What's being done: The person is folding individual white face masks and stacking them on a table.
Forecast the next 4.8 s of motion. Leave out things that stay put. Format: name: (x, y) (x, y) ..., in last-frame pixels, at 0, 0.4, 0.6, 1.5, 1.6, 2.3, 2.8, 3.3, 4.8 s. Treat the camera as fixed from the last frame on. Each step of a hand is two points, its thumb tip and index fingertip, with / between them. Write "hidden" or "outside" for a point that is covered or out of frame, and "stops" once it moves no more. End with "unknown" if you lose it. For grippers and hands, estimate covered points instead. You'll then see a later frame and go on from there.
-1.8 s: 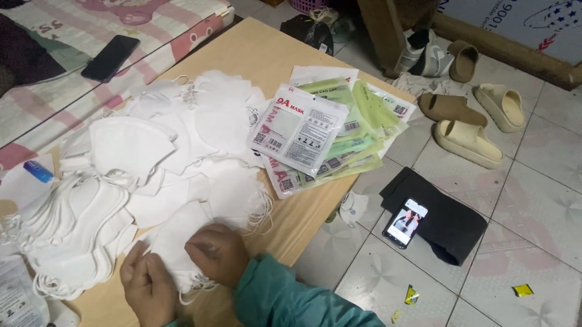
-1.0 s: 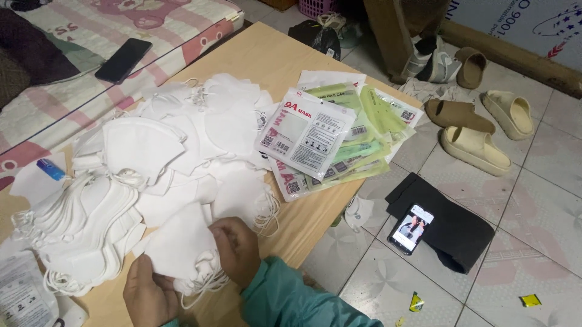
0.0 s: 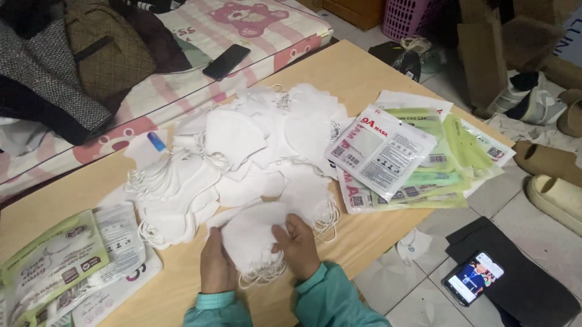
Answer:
stack of white face masks: (252, 241) (257, 241) (262, 244) (245, 248) (245, 241) (263, 241) (255, 250) (264, 238) (246, 244)
white face mask: hidden (308, 197) (304, 196) (264, 213) (260, 218) hidden hidden hidden hidden
white face mask: hidden hidden hidden hidden (313, 198) (304, 199) (269, 217) (262, 232) hidden
left hand: (215, 233)/(231, 226) (242, 241)/(228, 219) (241, 242)/(239, 223) (216, 235)/(235, 234) (228, 236)/(237, 238) (242, 240)/(241, 225) (235, 235)/(245, 228) (240, 236)/(240, 228) (220, 232)/(236, 232)
right hand: (275, 229)/(278, 228) (286, 224)/(286, 214) (301, 217)/(302, 202) (269, 234)/(269, 232) (260, 243)/(260, 242) (301, 220)/(301, 217) (272, 240)/(271, 233) (292, 224)/(294, 209) (264, 243)/(262, 238)

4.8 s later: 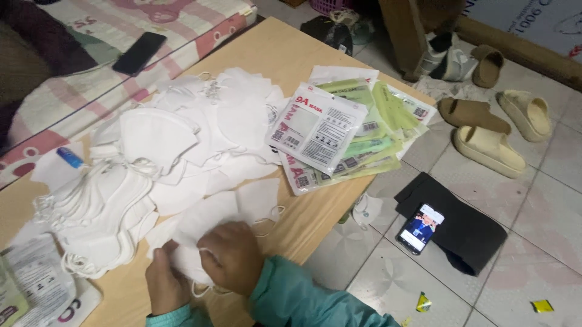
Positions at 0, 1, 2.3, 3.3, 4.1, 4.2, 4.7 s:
stack of white face masks: (193, 254) (212, 246) (120, 250) (94, 249) stops
stack of white face masks: hidden hidden hidden (183, 250) (173, 247) (169, 261) (178, 278)
white face mask: hidden hidden hidden (242, 202) (239, 200) (212, 226) (181, 274)
left hand: (160, 249)/(181, 244) (186, 249)/(181, 237) (115, 263)/(117, 240) (168, 257)/(171, 249) (163, 258)/(157, 243) (173, 268)/(168, 240) (175, 301)/(167, 281)
right hand: (206, 252)/(202, 247) (261, 219)/(257, 210) (209, 253)/(196, 243) (244, 220)/(243, 216) (239, 228)/(235, 223) (225, 247)/(220, 242) (202, 283)/(208, 279)

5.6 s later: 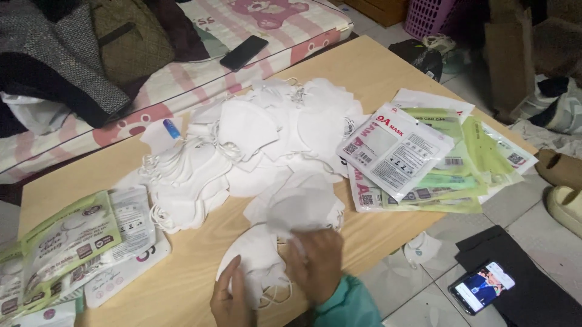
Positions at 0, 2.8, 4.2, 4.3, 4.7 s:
stack of white face masks: (255, 263) (247, 268) (262, 277) (262, 280) (258, 283)
white face mask: hidden hidden (303, 228) (295, 248) (259, 274)
left hand: (240, 277)/(240, 263) (227, 282)/(228, 271) (242, 280)/(242, 270) (238, 280)/(242, 271) (243, 281)/(244, 276)
right hand: (290, 246)/(290, 234) (267, 278)/(266, 278) (320, 232)/(318, 224) (315, 242)/(312, 236) (264, 271)/(265, 270)

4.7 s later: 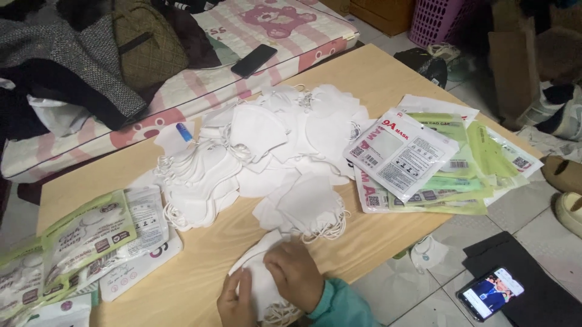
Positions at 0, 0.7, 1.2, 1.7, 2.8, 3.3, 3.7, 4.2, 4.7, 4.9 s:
stack of white face masks: (262, 277) (272, 272) (271, 283) (272, 277) (270, 269) (268, 271) (271, 271) (268, 273) (269, 277) (266, 278)
white face mask: (311, 203) (307, 198) (273, 248) (268, 265) hidden hidden hidden hidden hidden hidden
left hand: (248, 277)/(249, 272) (248, 277)/(241, 262) (248, 273)/(251, 261) (252, 271)/(253, 262) (252, 272)/(252, 261) (251, 273)/(248, 263) (250, 272)/(245, 260) (256, 277)/(251, 266) (246, 281)/(246, 272) (242, 281)/(240, 273)
right hand: (268, 263)/(269, 262) (310, 218)/(305, 209) (284, 263)/(279, 260) (297, 254)/(294, 248) (302, 240)/(300, 232) (283, 252)/(280, 241) (302, 222)/(301, 214) (263, 290)/(257, 281) (288, 245)/(288, 231) (284, 250)/(285, 238)

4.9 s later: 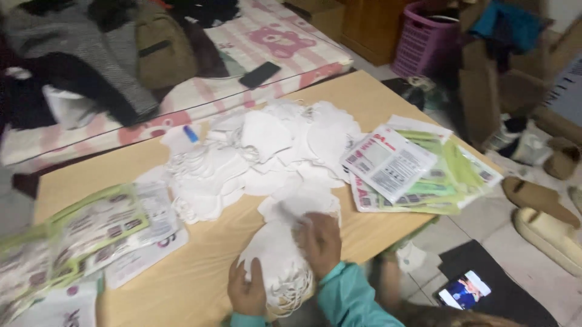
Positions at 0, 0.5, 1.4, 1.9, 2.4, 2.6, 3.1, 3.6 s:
stack of white face masks: (277, 263) (265, 256) (264, 257) (257, 272) (264, 267) (251, 268) (266, 266) (271, 268)
white face mask: hidden hidden hidden (304, 200) (306, 198) (285, 243) (263, 254) hidden
white face mask: hidden hidden hidden hidden hidden hidden (309, 204) (295, 213)
left hand: (256, 265)/(253, 259) (257, 266)/(251, 257) (246, 269)/(243, 259) (237, 278)/(238, 269) (241, 273)/(244, 265) (225, 270)/(240, 261) (239, 269)/(238, 264) (246, 269)/(246, 265)
right hand: (300, 233)/(302, 222) (269, 274)/(271, 262) (275, 274)/(275, 267) (282, 225)/(286, 208) (296, 210)/(294, 209) (275, 266)/(277, 263) (307, 220)/(310, 209) (307, 225)/(309, 217)

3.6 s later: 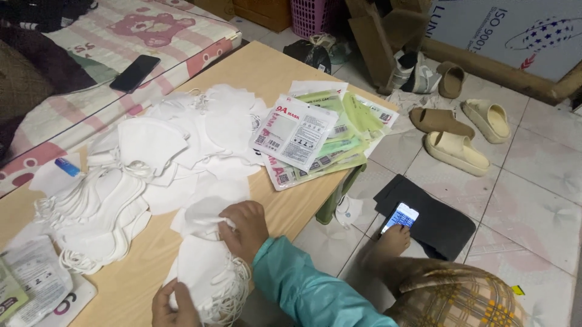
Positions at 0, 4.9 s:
stack of white face masks: (209, 277) (195, 276)
left hand: (181, 289)/(179, 285) (173, 292)/(133, 287)
right hand: (223, 225)/(221, 217) (224, 211)/(223, 208)

